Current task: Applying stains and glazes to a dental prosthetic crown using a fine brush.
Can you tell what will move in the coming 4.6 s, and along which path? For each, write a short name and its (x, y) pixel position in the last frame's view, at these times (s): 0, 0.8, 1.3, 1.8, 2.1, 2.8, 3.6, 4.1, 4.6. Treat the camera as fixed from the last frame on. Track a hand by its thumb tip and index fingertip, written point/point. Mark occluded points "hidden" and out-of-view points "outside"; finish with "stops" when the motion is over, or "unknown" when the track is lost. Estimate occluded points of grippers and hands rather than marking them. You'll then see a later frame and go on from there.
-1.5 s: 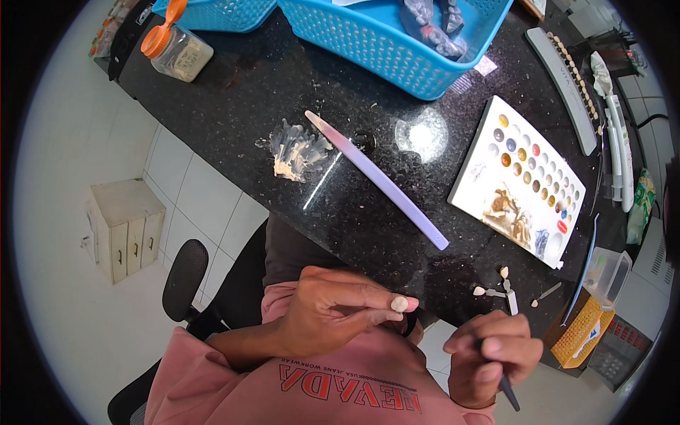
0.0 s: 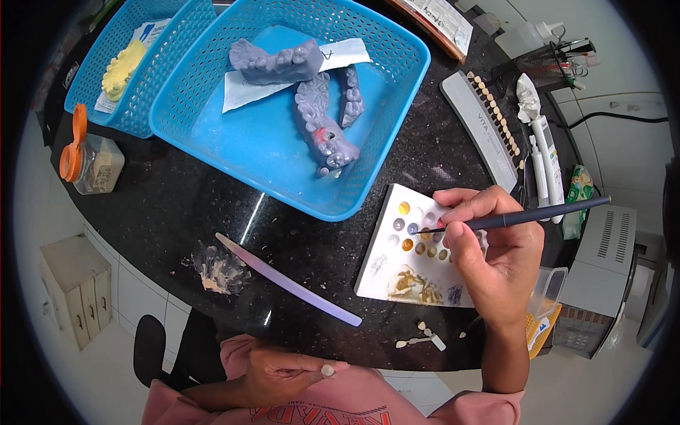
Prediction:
small ivory dental crown: (327, 370) (324, 357) (335, 358) stops
fine brush with dark handle: (512, 218) (415, 408) (405, 405) stops
right hand: (453, 227)/(452, 223) (385, 396)/(402, 390) (376, 392)/(393, 387) (376, 393)/(390, 389) stops

